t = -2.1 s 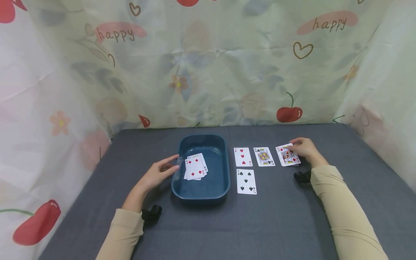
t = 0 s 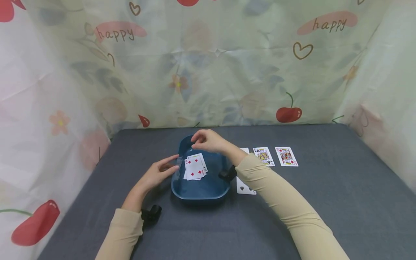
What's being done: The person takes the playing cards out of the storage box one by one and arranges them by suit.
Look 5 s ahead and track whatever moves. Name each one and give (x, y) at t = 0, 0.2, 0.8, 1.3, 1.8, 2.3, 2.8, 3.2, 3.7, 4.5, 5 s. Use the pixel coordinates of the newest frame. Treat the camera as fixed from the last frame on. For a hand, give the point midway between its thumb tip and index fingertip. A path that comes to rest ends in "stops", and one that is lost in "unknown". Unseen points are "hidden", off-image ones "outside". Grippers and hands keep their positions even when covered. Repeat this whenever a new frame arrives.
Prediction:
four of diamonds card: (194, 168) (194, 168) (194, 168) (195, 167) (196, 168) (197, 168) (193, 162) (195, 156) (215, 149) (266, 149) (286, 152)
right hand: (193, 144) (189, 146) (190, 153) (191, 159) (191, 160) (193, 160) (192, 148) (196, 142) (215, 136) (264, 135) (285, 139)

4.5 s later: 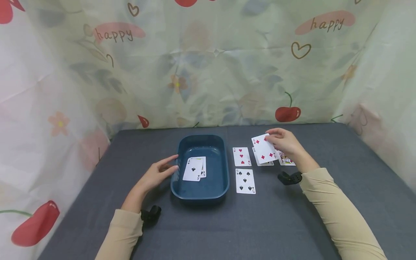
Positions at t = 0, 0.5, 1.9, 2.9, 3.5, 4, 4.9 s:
four of diamonds card: (265, 149) (284, 152) (285, 157) stops
right hand: (263, 134) (284, 138) (288, 143) (211, 140) (187, 150) (189, 158) (194, 163)

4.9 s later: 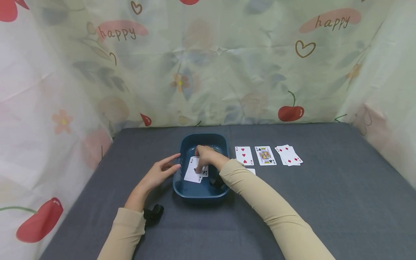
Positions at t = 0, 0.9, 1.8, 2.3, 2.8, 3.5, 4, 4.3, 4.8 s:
ace of clubs card: (195, 170) (201, 156) (243, 151) (262, 151) (268, 152) (267, 155) stops
right hand: (196, 162) (202, 143) (242, 138) (261, 139) (267, 141) (266, 144) (267, 145) (261, 142) (229, 140)

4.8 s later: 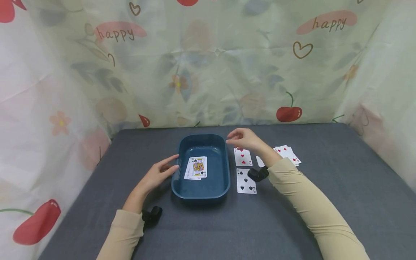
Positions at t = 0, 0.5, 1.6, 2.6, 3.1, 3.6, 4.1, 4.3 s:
king of spades card: (199, 167) (199, 167) (199, 167) (197, 164) (198, 152) (211, 147) (226, 148) (231, 149)
right hand: (227, 140) (199, 146) (197, 158) (197, 157) (199, 145) (211, 139) (225, 139) (231, 141)

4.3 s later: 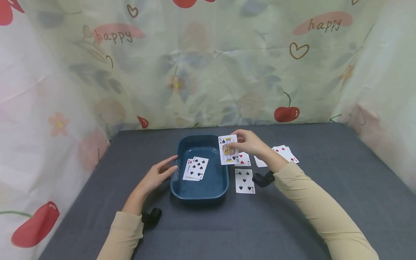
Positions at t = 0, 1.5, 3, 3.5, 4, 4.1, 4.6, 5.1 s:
king of spades card: (229, 149) (244, 172) (244, 181) stops
right hand: (229, 141) (243, 162) (243, 170) (235, 165) (218, 152) (215, 152) (197, 151) (189, 153)

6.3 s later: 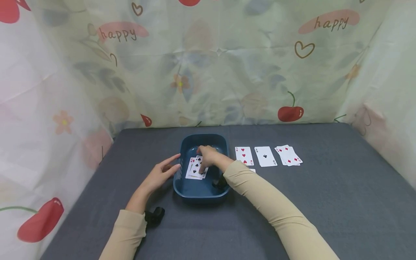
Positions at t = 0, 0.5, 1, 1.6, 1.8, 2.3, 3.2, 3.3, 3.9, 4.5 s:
seven of spades card: (200, 168) (201, 170) (197, 161) (202, 153) (207, 152) (224, 158) (248, 173) (248, 176) (248, 179) (247, 180)
right hand: (198, 161) (199, 162) (197, 153) (202, 144) (209, 141) (225, 145) (249, 162) (249, 164) (250, 168) (244, 161)

